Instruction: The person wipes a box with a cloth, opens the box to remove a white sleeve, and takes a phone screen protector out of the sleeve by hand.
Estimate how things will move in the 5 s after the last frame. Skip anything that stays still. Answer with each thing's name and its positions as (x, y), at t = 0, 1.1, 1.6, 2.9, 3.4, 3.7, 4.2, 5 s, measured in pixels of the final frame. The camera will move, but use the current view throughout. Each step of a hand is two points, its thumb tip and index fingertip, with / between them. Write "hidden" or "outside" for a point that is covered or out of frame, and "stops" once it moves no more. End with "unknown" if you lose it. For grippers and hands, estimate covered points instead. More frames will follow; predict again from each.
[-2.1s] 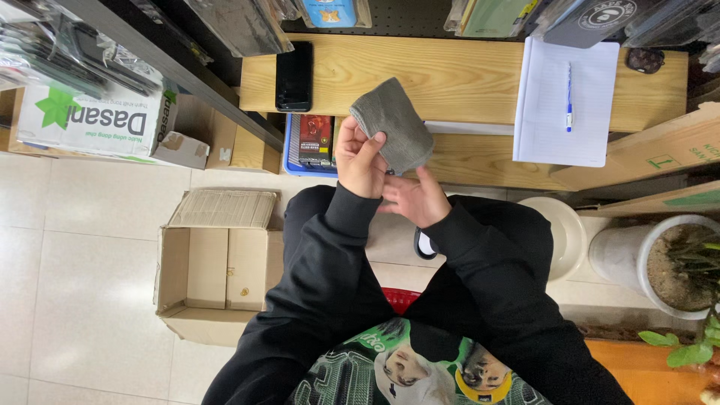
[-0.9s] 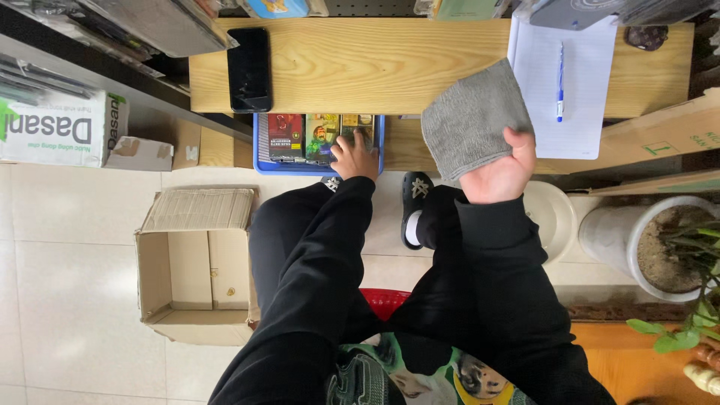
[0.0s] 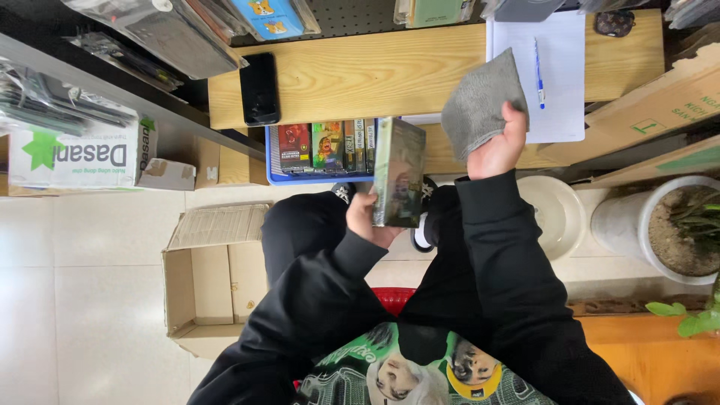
gray cleaning cloth: (484, 101) (404, 141) (373, 190) (362, 186) (425, 112) (391, 111) (352, 186) (420, 129)
shiny green plastic-wrapped box: (398, 172) (378, 156) (373, 156) (361, 143) (356, 117) (387, 146) (339, 117) (402, 159)
left hand: (379, 204)/(396, 175) (361, 171)/(377, 137) (345, 197)/(370, 168) (327, 159)/(362, 152) (335, 121)/(341, 90) (374, 150)/(386, 119) (310, 131)/(344, 108) (386, 154)/(394, 127)
right hand: (511, 106)/(505, 92) (412, 186)/(409, 125) (354, 245)/(344, 203) (354, 241)/(336, 195) (465, 125)/(434, 91) (386, 166)/(377, 100) (345, 235)/(324, 196) (436, 190)/(409, 123)

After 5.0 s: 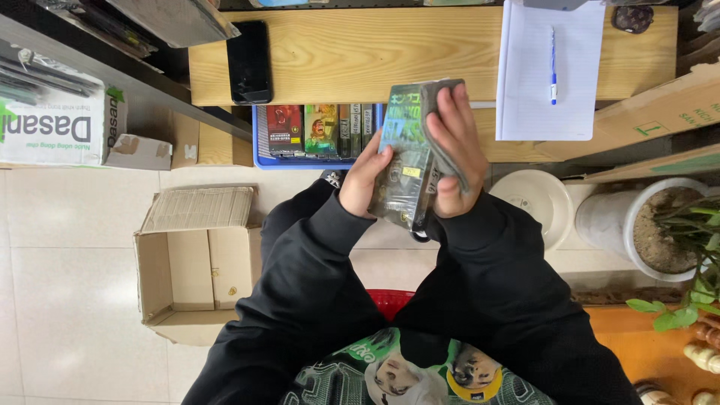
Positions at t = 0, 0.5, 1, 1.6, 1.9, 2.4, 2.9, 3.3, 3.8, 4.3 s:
gray cleaning cloth: (443, 129) (371, 206) (459, 128) (372, 207) (414, 171) (438, 151) (380, 187) (373, 188) (437, 142) (414, 128)
shiny green plastic-wrapped box: (409, 155) (350, 107) (394, 138) (342, 103) (336, 106) (402, 135) (319, 102) (332, 103) (348, 114) (387, 166)
left hand: (394, 150)/(401, 119) (330, 118)/(343, 98) (379, 135)/(371, 98) (325, 115)/(325, 90) (325, 111)/(308, 79) (387, 146)/(357, 99) (305, 116)/(280, 93) (353, 125)/(298, 104) (325, 132)/(328, 96) (383, 152)/(396, 125)
right hand: (457, 200)/(429, 122) (403, 268)/(354, 220) (512, 157)/(464, 94) (395, 246)/(355, 200) (473, 150)/(415, 128) (448, 152)/(447, 97) (375, 199)/(370, 155) (367, 208)/(357, 167) (482, 120)/(452, 110) (381, 192)/(392, 119)

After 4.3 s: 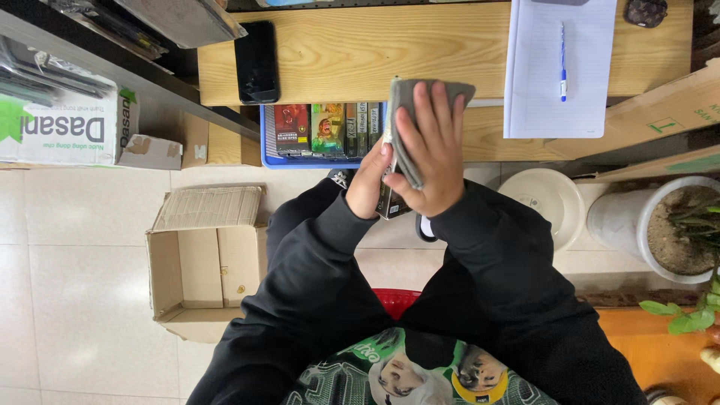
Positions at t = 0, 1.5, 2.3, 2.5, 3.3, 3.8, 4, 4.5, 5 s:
gray cleaning cloth: (419, 124) (381, 158) (439, 112) (415, 107) (355, 182) (374, 166) (410, 122) (471, 103) (429, 124)
shiny green plastic-wrapped box: (393, 163) (381, 114) (391, 133) (403, 164) (336, 104) (373, 111) (398, 160) (392, 128) (402, 147)
left hand: (388, 149)/(402, 121) (346, 135)/(374, 120) (370, 134)/(381, 105) (396, 150)/(412, 120) (298, 113)/(333, 82) (340, 124)/(361, 100) (392, 146)/(404, 115) (366, 130)/(373, 97) (380, 144)/(385, 112)
right hand: (386, 189)/(396, 115) (363, 218)/(348, 163) (460, 163)/(437, 98) (421, 149)/(412, 92) (345, 238)/(324, 195) (369, 206)/(357, 155) (405, 158)/(409, 99) (513, 108)/(485, 91) (444, 168)/(428, 110)

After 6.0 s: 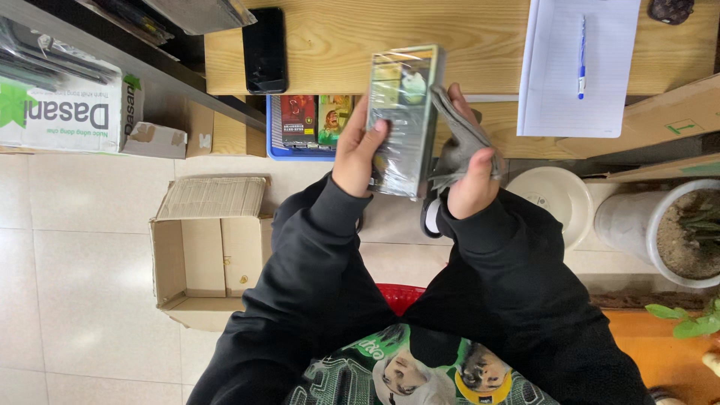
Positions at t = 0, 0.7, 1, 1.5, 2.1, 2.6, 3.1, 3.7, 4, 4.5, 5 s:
gray cleaning cloth: (461, 141) (407, 187) (397, 194) (432, 150) (488, 115) (410, 152) (498, 135) (456, 147) (469, 134) (472, 125) (460, 140)
shiny green plastic-wrapped box: (403, 121) (374, 106) (341, 88) (391, 116) (421, 137) (331, 85) (415, 113) (413, 144) (424, 141) (415, 114) (413, 121)
left hand: (381, 120)/(375, 87) (351, 115)/(344, 87) (320, 101)/(312, 78) (381, 130)/(357, 89) (410, 150)/(387, 103) (324, 112)/(304, 88) (396, 140)/(393, 111) (405, 151)/(423, 133) (406, 156)/(427, 136) (392, 138)/(406, 115) (395, 143)/(417, 123)
right hand: (491, 157)/(457, 106) (405, 204)/(393, 156) (416, 208)/(385, 172) (432, 169)/(430, 120) (516, 126)/(509, 74) (419, 151)/(405, 123) (509, 194)/(498, 116) (455, 205)/(446, 136) (481, 151)/(471, 99) (490, 145)/(471, 102) (478, 161)/(455, 120)

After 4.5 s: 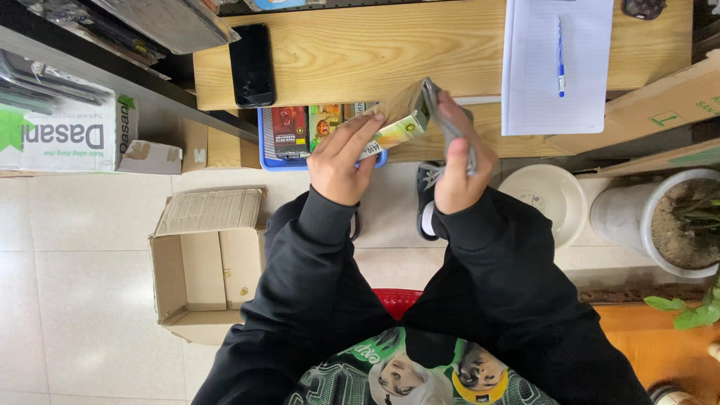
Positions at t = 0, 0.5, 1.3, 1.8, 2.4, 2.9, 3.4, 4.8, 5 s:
gray cleaning cloth: (447, 128) (436, 143) (445, 123) (438, 136) (425, 138) (427, 140) (398, 159) (386, 166) (418, 131)
shiny green plastic-wrapped box: (394, 120) (392, 128) (398, 132) (397, 134) (337, 104) (352, 111) (331, 110) (339, 114) (352, 121)
left hand: (374, 145)/(385, 122) (377, 150)/(395, 129) (386, 157)/(391, 132) (379, 155)/(393, 132) (330, 124)/(312, 105) (371, 145)/(362, 130) (350, 135)/(346, 129) (343, 127)/(353, 123) (365, 140)/(365, 133)
right hand: (464, 147)/(445, 106) (453, 163)/(430, 124) (457, 148)/(440, 108) (454, 153)/(432, 117) (444, 112)/(451, 117) (449, 155)/(448, 132) (403, 176)/(402, 132) (389, 203)/(381, 145) (417, 173)/(421, 113)

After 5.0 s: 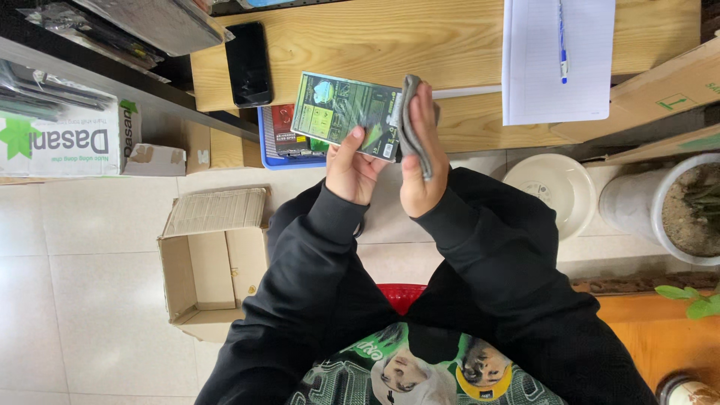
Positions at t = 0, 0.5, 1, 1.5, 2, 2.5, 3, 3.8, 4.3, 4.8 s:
gray cleaning cloth: (413, 124) (419, 130) (385, 160) (397, 148) (424, 129) (421, 134) (391, 158) (441, 101) (362, 158) (390, 161)
shiny green plastic-wrapped box: (349, 116) (346, 111) (305, 107) (329, 110) (352, 119) (347, 122) (323, 114) (402, 132) (359, 101) (330, 100)
left hand: (362, 135)/(363, 128) (357, 133)/(356, 126) (334, 130)/(326, 127) (344, 131)/(341, 122) (375, 147)/(366, 139) (384, 143)/(365, 122) (356, 128)/(332, 109) (376, 139)/(410, 156) (332, 132)/(363, 107) (328, 118)/(313, 94)
right hand: (413, 166)/(416, 105) (438, 144)/(421, 97) (392, 185)/(383, 139) (396, 174)/(394, 128) (437, 146)/(434, 91) (468, 120)/(424, 91) (415, 140)/(392, 126) (456, 153)/(448, 78) (355, 227)/(329, 168) (437, 138)/(380, 118)

